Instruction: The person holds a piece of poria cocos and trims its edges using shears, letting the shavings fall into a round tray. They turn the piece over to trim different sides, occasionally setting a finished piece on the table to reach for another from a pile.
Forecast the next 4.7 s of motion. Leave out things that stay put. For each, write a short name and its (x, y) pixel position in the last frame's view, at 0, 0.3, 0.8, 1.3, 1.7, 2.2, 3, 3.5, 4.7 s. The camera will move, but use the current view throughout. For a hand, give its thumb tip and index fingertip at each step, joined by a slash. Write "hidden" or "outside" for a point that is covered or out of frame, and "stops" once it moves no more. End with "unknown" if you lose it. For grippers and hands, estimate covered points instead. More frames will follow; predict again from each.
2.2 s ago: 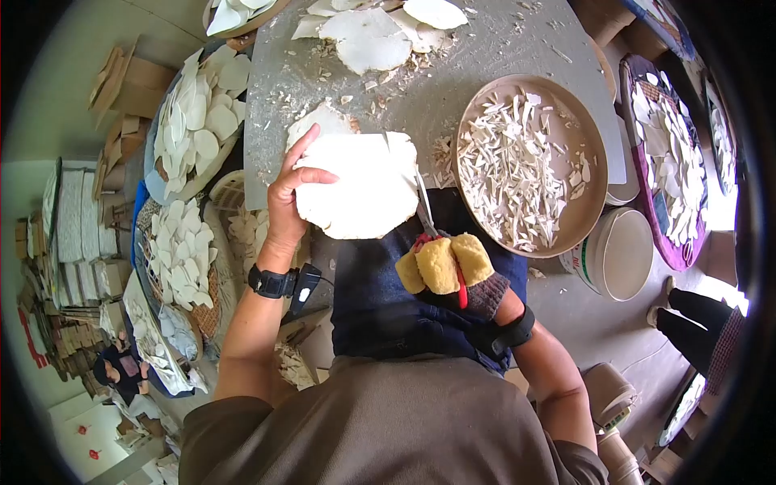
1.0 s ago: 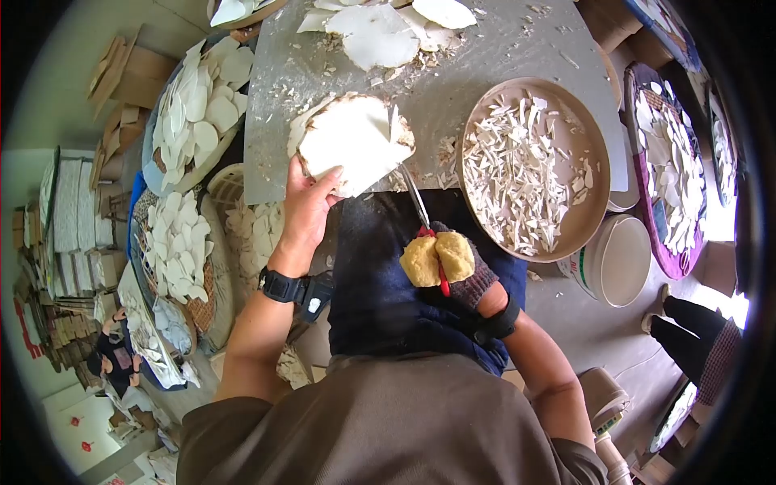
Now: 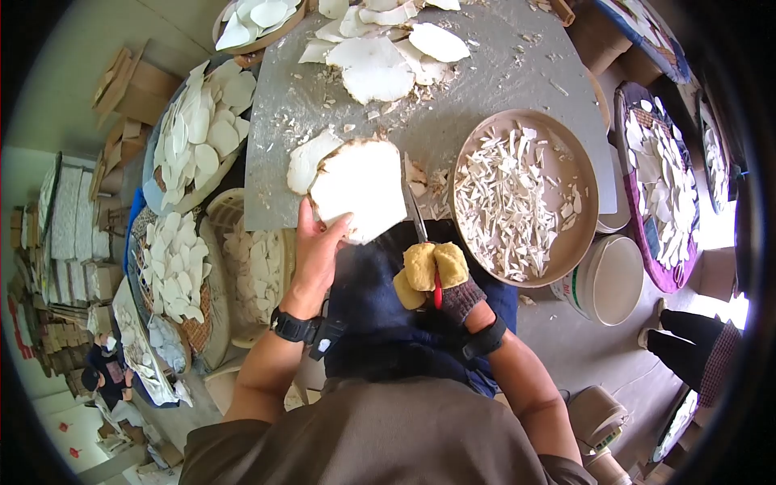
shears with padded red handles: (426, 244) (430, 246) (434, 260) (435, 263) (430, 269) (427, 262) (422, 265) stops
large white poria slice: (359, 189) (376, 227) (372, 227) (377, 224) (373, 218) (375, 222) (372, 222) (381, 235) (372, 236)
left hand: (349, 217)/(331, 189) (359, 249)/(343, 211) (360, 254)/(330, 226) (360, 243)/(337, 206) (371, 242)/(332, 211) (366, 243)/(335, 202) (365, 242)/(334, 200) (370, 253)/(343, 205) (363, 250)/(334, 212)
right hand: (412, 273)/(412, 263) (415, 274)/(412, 261) (422, 290)/(423, 277) (423, 292)/(421, 280) (415, 299)/(414, 285) (415, 291)/(415, 279) (410, 296)/(406, 285) stops

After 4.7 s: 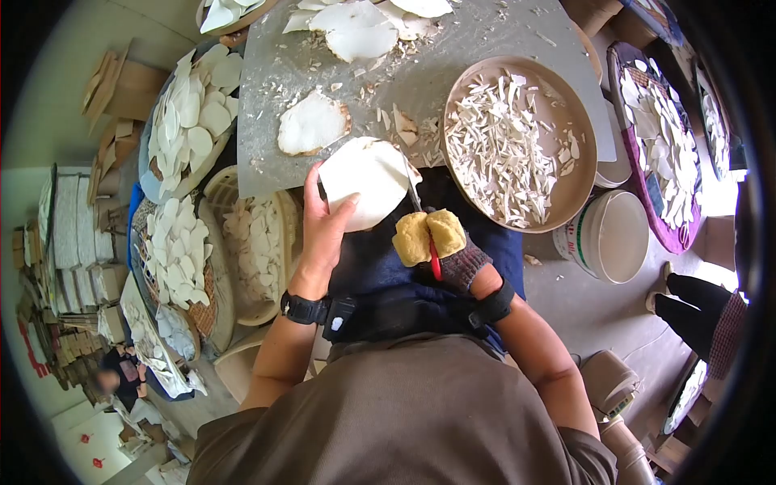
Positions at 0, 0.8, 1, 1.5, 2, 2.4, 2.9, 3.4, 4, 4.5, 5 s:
shears with padded red handles: (422, 215) (428, 213) (427, 219) (423, 223) (416, 219) (426, 215) (437, 216) (441, 224) (406, 246) (423, 238) (439, 205)
large white poria slice: (364, 182) (372, 186) (367, 180) (367, 183) (369, 187) (364, 182) (363, 188) (174, 132) hidden hidden hidden
round white poria slice: (313, 124) (313, 124) (313, 124) (313, 124) (313, 124) (313, 124) (313, 124) (313, 124) (315, 123) (314, 124) (369, 160)
left hand: (355, 196)/(324, 162) (356, 200)/(336, 161) (350, 195)/(332, 169) (348, 191)/(338, 161) (349, 193)/(343, 164) (340, 186)/(342, 163) (340, 212)/(350, 209) (188, 158)/(186, 145) (299, 141)/(266, 136) (288, 138)/(276, 132) (358, 192)/(334, 166)
right hand: (410, 242)/(401, 231) (419, 242)/(413, 230) (416, 251)/(413, 238) (416, 247)/(412, 242) (408, 249)/(405, 238) (418, 241)/(415, 234) (429, 241)/(422, 224) (449, 232)/(433, 234) (405, 265)/(395, 257) (434, 243)/(420, 243) (423, 234)/(421, 226)

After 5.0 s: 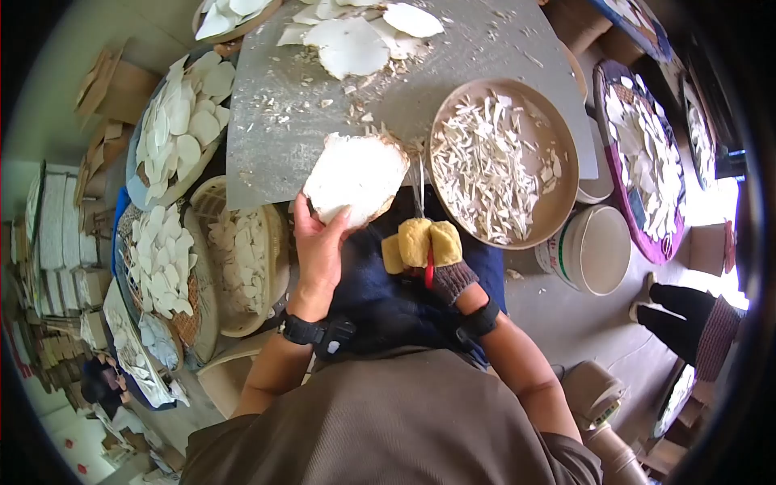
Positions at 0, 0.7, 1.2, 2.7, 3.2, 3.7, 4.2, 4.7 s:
shears with padded red handles: (423, 223) (418, 230) (411, 226) (414, 230) (411, 228) (413, 233) (411, 236) (415, 230)
round white poria slice: (356, 178) (355, 181) (351, 177) (355, 192) (353, 193) (357, 196) (356, 203) (354, 195)
left hand: (347, 209)/(323, 184) (357, 204)/(315, 178) (349, 194)/(309, 173) (355, 210)/(327, 171) (354, 208)/(320, 179) (358, 212)/(327, 173) (353, 218)/(332, 174) (341, 213)/(318, 187)

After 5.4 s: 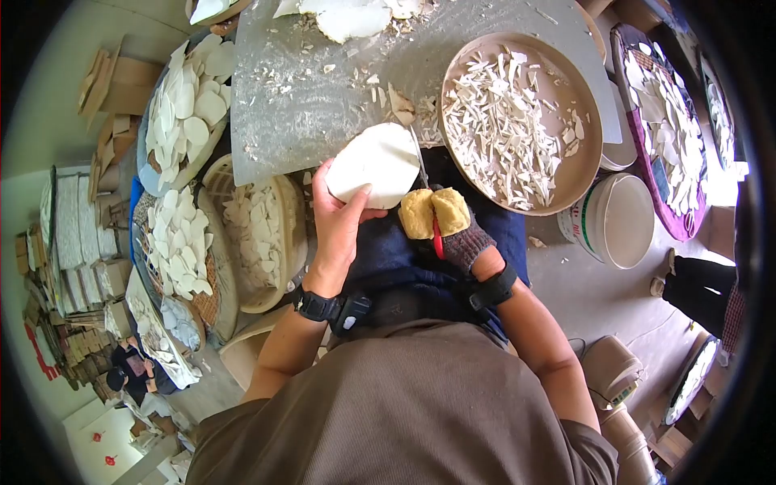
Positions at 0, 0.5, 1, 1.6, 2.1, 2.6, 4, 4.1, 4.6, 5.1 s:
shears with padded red handles: (428, 193) (429, 198) (428, 196) (425, 193) (416, 201) (416, 200) (455, 192) (453, 193) (424, 217) (456, 207)
round white poria slice: (373, 165) (365, 167) (369, 173) (361, 157) (356, 159) (362, 165) (361, 173) (368, 175) (352, 185) (428, 241)
left hand: (366, 187)/(338, 160) (354, 184)/(333, 153) (354, 188)/(334, 154) (346, 171)/(319, 148) (354, 169)/(327, 140) (358, 170)/(339, 140) (321, 182)/(333, 180) (320, 185)/(333, 177) (328, 183)/(330, 150) (419, 219)/(431, 183)
right hand: (417, 221)/(413, 210) (421, 226)/(419, 215) (416, 223)/(414, 213) (416, 216)/(412, 212) (408, 238)/(400, 222) (406, 238)/(403, 222) (451, 214)/(439, 210) (448, 215)/(437, 209) (416, 252)/(412, 240) (439, 245)/(449, 217)

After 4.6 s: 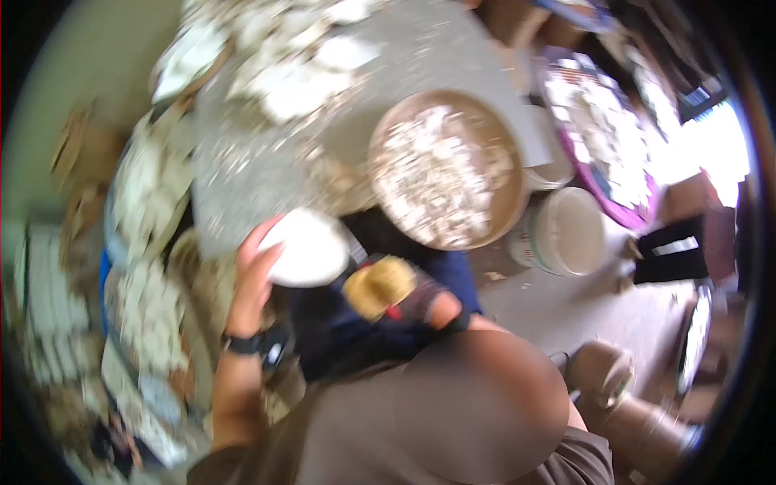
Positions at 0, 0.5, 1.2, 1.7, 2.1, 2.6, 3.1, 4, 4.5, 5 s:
shears with padded red handles: (369, 267) (397, 254) (447, 229) (385, 268) (372, 269) (380, 268) (387, 268) (383, 237) (383, 248) (378, 256)
round white poria slice: (304, 247) (373, 285) hidden hidden hidden hidden hidden hidden hidden hidden
bunch of white poria slices: (291, 89) (291, 89) (291, 89) (289, 89) (277, 151) (284, 131) (300, 140) stops
oblong white poria slice: hidden hidden hidden hidden hidden hidden hidden (337, 231) (325, 221) (317, 219)
left hand: (284, 247)/(283, 219) (362, 267)/(368, 236) (301, 134)/(297, 132) (279, 102)/(278, 101) (250, 154)/(246, 134) (304, 159)/(306, 153) (295, 168)/(314, 160) (330, 234)/(326, 203) (306, 233)/(285, 213) (310, 229)/(295, 205)
right hand: (366, 298)/(361, 288) (387, 290)/(391, 264) (449, 248)/(433, 239) (386, 276)/(382, 277) (375, 280)/(370, 279) (384, 281)/(374, 274) (392, 282)/(384, 278) (377, 261)/(371, 253) (380, 270)/(377, 263) (373, 284)/(372, 275)

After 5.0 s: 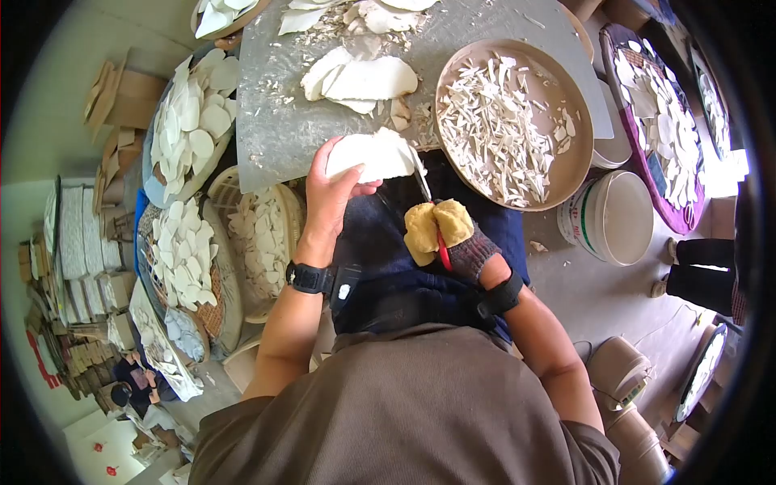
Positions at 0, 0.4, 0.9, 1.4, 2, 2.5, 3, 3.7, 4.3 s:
oblong white poria slice: (370, 156) (370, 157) (373, 162) (364, 153) (367, 145) (364, 158) (370, 164) (392, 168) (390, 160)
left hand: (361, 165)/(346, 139) (361, 164)/(348, 136) (367, 168)/(361, 139) (370, 156)/(352, 140) (372, 151)/(367, 132) (377, 169)/(378, 156) (375, 163)/(379, 148) (392, 172)/(376, 144) (379, 167)/(371, 139)
right hand: (423, 233)/(424, 223) (422, 228)/(416, 222) (425, 232)/(420, 222) (417, 239)/(411, 225) (424, 237)/(421, 228) (415, 246)/(407, 226) (419, 235)/(420, 220) (421, 230)/(419, 215) (420, 231)/(416, 214)

